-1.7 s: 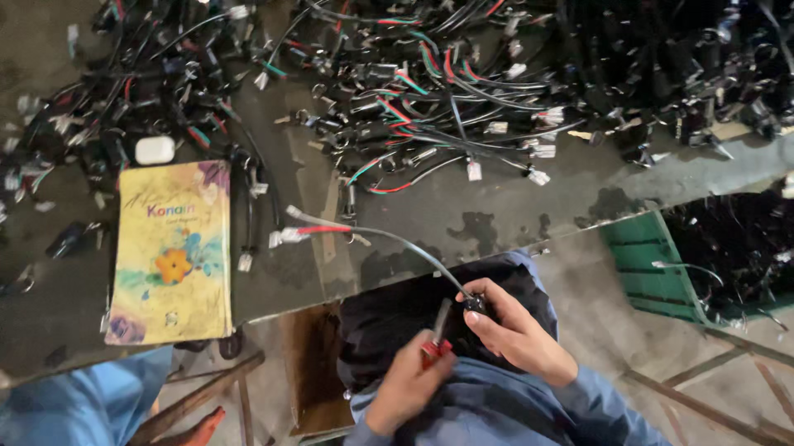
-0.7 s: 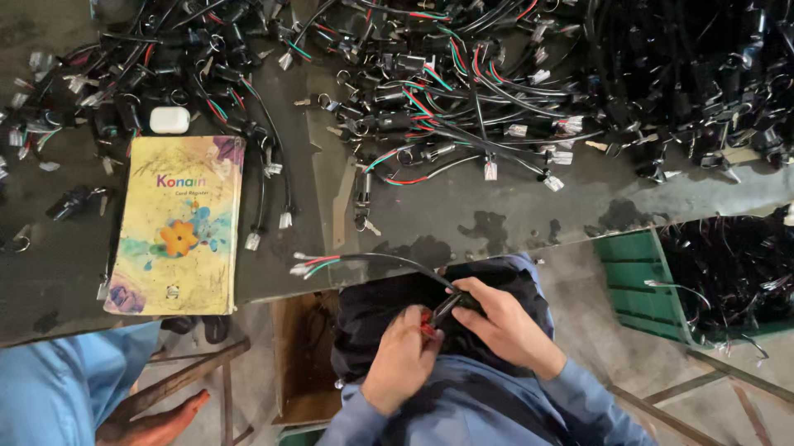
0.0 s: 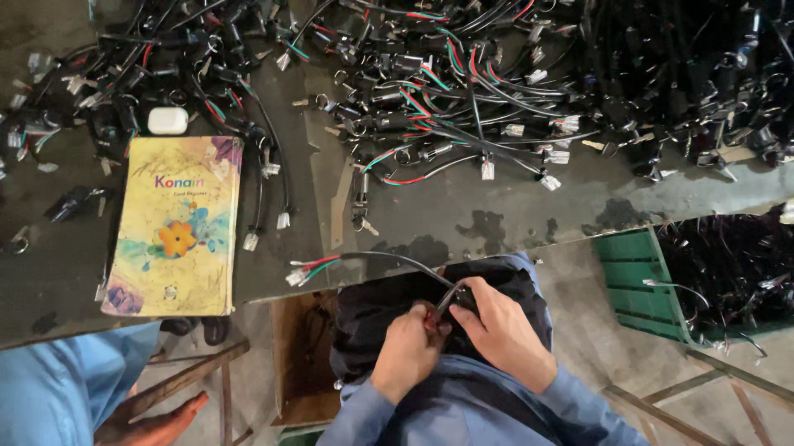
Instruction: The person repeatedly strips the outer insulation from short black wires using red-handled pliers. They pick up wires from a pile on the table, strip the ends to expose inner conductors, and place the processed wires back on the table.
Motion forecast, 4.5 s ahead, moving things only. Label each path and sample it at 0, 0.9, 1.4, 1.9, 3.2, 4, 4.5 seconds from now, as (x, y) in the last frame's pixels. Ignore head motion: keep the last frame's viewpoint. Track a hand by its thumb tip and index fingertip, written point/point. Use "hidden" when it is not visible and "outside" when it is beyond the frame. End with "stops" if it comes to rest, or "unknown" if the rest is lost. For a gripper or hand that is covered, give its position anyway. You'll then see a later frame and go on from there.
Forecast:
red-handled pliers: (435, 320) (419, 231) (410, 217) stops
black wire with key switch: (390, 152) (390, 152) (403, 245) (452, 288) (375, 279) (356, 265) (394, 256)
left hand: (446, 326)/(434, 321) (429, 245)/(406, 201) (425, 254)/(398, 240) (433, 310)/(453, 317) (376, 303)/(403, 314) (353, 274)/(380, 288) (431, 303)/(419, 277)
right hand: (452, 309)/(460, 285) (519, 259)/(536, 242) (447, 319)/(441, 294) (454, 331)/(437, 287) (430, 325)/(428, 303) (433, 332)/(436, 304) (442, 321)/(441, 293)

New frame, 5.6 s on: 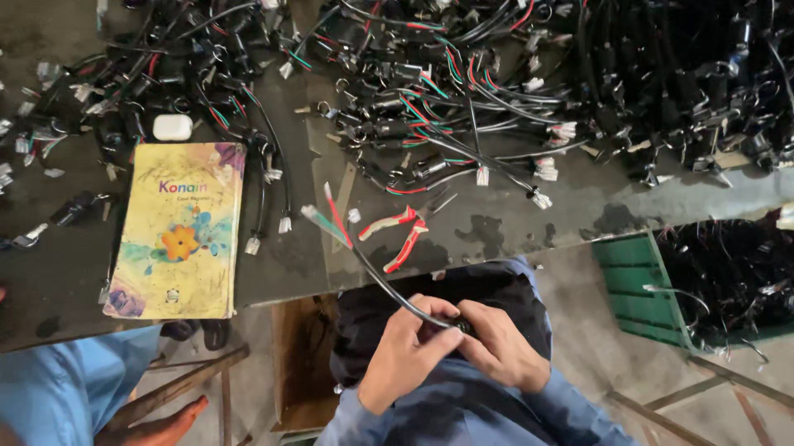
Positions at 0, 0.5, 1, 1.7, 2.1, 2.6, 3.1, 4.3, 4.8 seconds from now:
red-handled pliers: (408, 225) (408, 225) (407, 227) (400, 221) (399, 229) (403, 234) (400, 230) (397, 212) (414, 233)
black wire with key switch: (387, 287) (388, 292) (457, 185) (445, 171) (444, 170) (450, 178) (448, 176) (457, 174) (461, 181)
left hand: (454, 335)/(451, 321) (452, 339)/(453, 327) (417, 254)/(373, 203) (398, 244)/(376, 210) (406, 246)/(373, 217) (391, 240)/(368, 227) (384, 240)/(368, 232) (393, 236)/(371, 224) (417, 255)/(382, 232)
right hand: (457, 345)/(463, 329) (457, 342)/(451, 342) (479, 237)/(506, 203) (489, 209)/(510, 199) (491, 209)/(513, 196) (494, 214)/(512, 204) (497, 212)/(512, 206) (489, 224)/(505, 197) (500, 232)/(506, 197)

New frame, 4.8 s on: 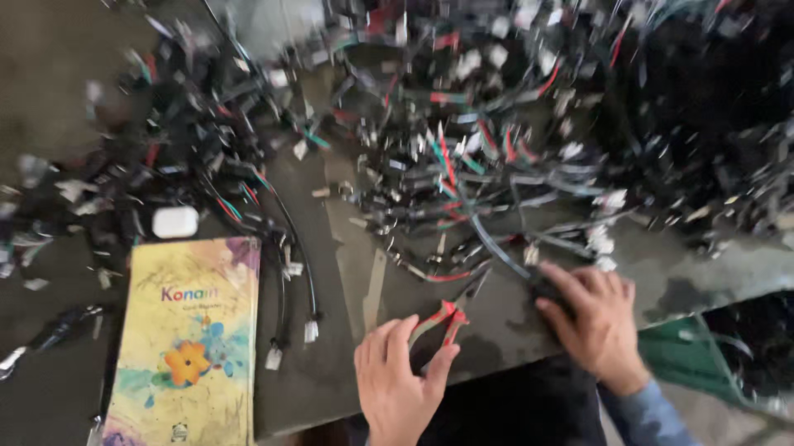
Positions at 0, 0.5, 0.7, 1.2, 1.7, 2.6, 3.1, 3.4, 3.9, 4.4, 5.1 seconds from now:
red-handled pliers: (450, 317) (469, 337) (466, 392) (510, 410) (475, 402) (482, 403) (464, 381) (460, 314) stops
black wire with key switch: (490, 242) (489, 286) (473, 305) (460, 333) (439, 322) (445, 318) hidden hidden hidden hidden hidden
black wire with key switch: (469, 274) (469, 274) (469, 274) (469, 274) (469, 274) (469, 274) (469, 274) (469, 274) (478, 228) (481, 210) (511, 234)
left hand: (453, 339)/(409, 313) (465, 353)/(436, 321) (457, 412)/(447, 388) (513, 404)/(501, 388) (470, 404)/(455, 398) (488, 411)/(473, 391) (456, 373)/(448, 360) (478, 314)/(451, 276) (471, 312)/(447, 278) (473, 312)/(451, 280) (455, 328)/(424, 304)
right hand: (540, 299)/(544, 260) (530, 362)/(532, 331) (531, 390)/(523, 358) (521, 413)/(500, 374) (496, 390)/(490, 364) (517, 397)/(519, 368) (678, 199)/(721, 176) (527, 217)/(536, 193) (526, 244)/(527, 232) (521, 196)/(519, 182) (544, 231)/(538, 220)

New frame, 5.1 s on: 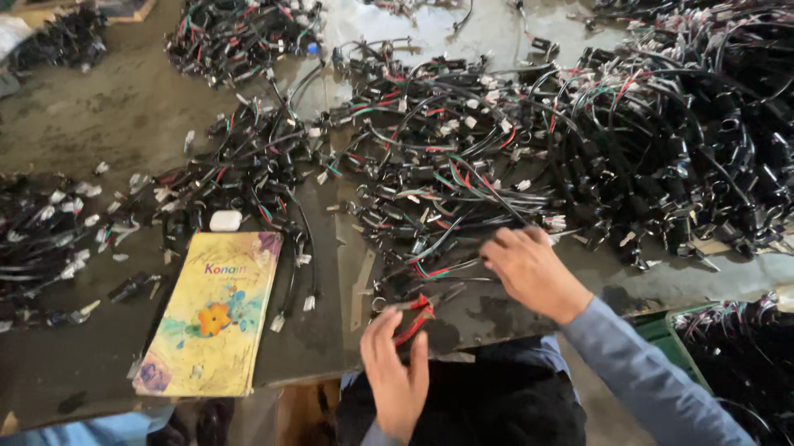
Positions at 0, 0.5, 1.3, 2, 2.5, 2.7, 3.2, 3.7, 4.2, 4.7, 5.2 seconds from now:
red-handled pliers: (419, 311) (419, 311) (419, 311) (419, 311) (419, 311) (419, 311) (419, 311) (419, 311) (419, 311) outside (465, 420)
black wire with key switch: (462, 264) (444, 366) (451, 365) (402, 364) (399, 362) (397, 370) (389, 416) (390, 413) (439, 389) (455, 350) (417, 373)
left hand: (421, 338)/(396, 314) (418, 383)/(415, 369) (441, 403)/(440, 415) (435, 407)/(426, 398) (436, 414)/(416, 379) (438, 421)/(419, 389) (451, 429)/(446, 410) (447, 441)/(451, 420) (476, 433)/(459, 382) outside (475, 437)/(466, 421)
right hand: (487, 262)/(481, 254) (469, 369)/(455, 335) (492, 398)/(503, 363) (451, 437)/(446, 423) (446, 438)/(439, 414) (449, 437)/(438, 413) (459, 438)/(460, 420) (456, 444)/(462, 425) (505, 442)/(485, 425) (496, 430)/(485, 406) (483, 421)/(471, 387)

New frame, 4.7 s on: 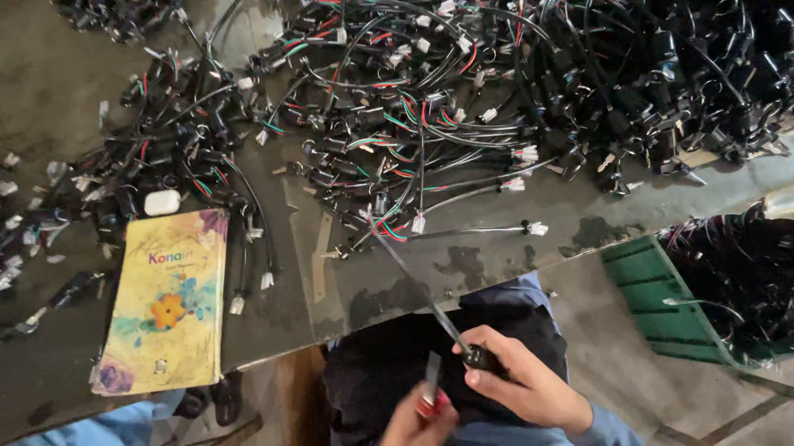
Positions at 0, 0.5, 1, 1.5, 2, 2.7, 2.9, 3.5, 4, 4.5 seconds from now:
red-handled pliers: (431, 394) (440, 367) (430, 380) (433, 369) (427, 368) (375, 248) (374, 259) stops
black wire with key switch: (428, 299) (390, 324) (391, 308) (384, 306) (373, 337) hidden hidden hidden hidden hidden
black wire with key switch: hidden hidden hidden hidden hidden hidden (384, 201) (448, 344) (449, 374) (334, 355)
left hand: (457, 410)/(446, 398) (452, 379)/(443, 364) (436, 387)/(423, 375) (444, 378)/(431, 372) (434, 375)/(423, 354) (387, 252)/(356, 209) (392, 218)/(370, 181) (432, 373)/(446, 374) (449, 385)/(447, 380) (350, 375)/(379, 368)
right hand: (469, 376)/(459, 352) (457, 367)/(446, 333) (447, 362)/(441, 339) (438, 358)/(445, 337) (448, 380)/(446, 356) (448, 263)/(457, 232) (456, 241)/(466, 223) (443, 393)/(429, 350) (464, 323)/(460, 335) (422, 399)/(419, 374)

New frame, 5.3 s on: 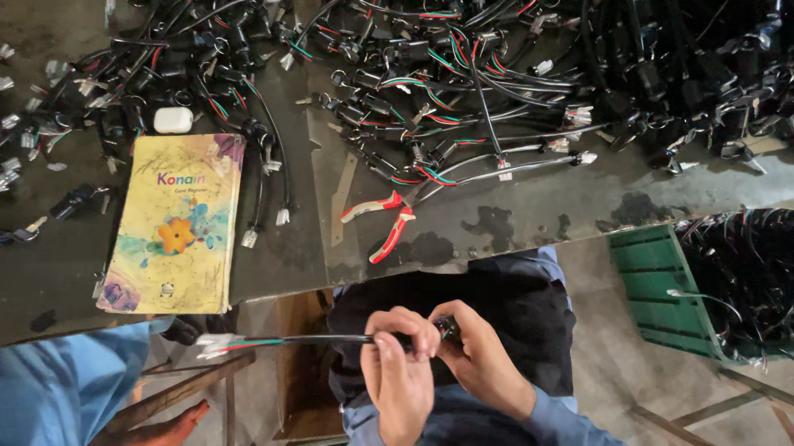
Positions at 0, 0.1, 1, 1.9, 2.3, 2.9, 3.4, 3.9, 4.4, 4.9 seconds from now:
red-handled pliers: (395, 212) (395, 212) (395, 212) (395, 212) (395, 212) (395, 212) (395, 212) (395, 212) (395, 212) (405, 287)
black wire with key switch: (341, 338) (338, 349) (355, 302) (363, 298) (360, 298) (359, 304) (375, 331) (385, 363) (394, 361) (476, 252)
left hand: (381, 335)/(412, 331) (376, 344)/(409, 335) (390, 311)/(406, 305) (435, 337)/(414, 302) (439, 338)/(411, 305) (443, 345)/(413, 305) (449, 350)/(427, 312) (448, 366)/(449, 343) (474, 381)/(464, 355) (412, 303)/(401, 299)
right hand: (429, 345)/(433, 323) (429, 359)/(429, 331) (431, 356)/(431, 330) (436, 353)/(431, 320) (432, 358)/(432, 323) (435, 362)/(432, 330) (446, 349)/(441, 330) (455, 361)/(457, 330) (496, 365)/(472, 349) (506, 327)/(501, 309)

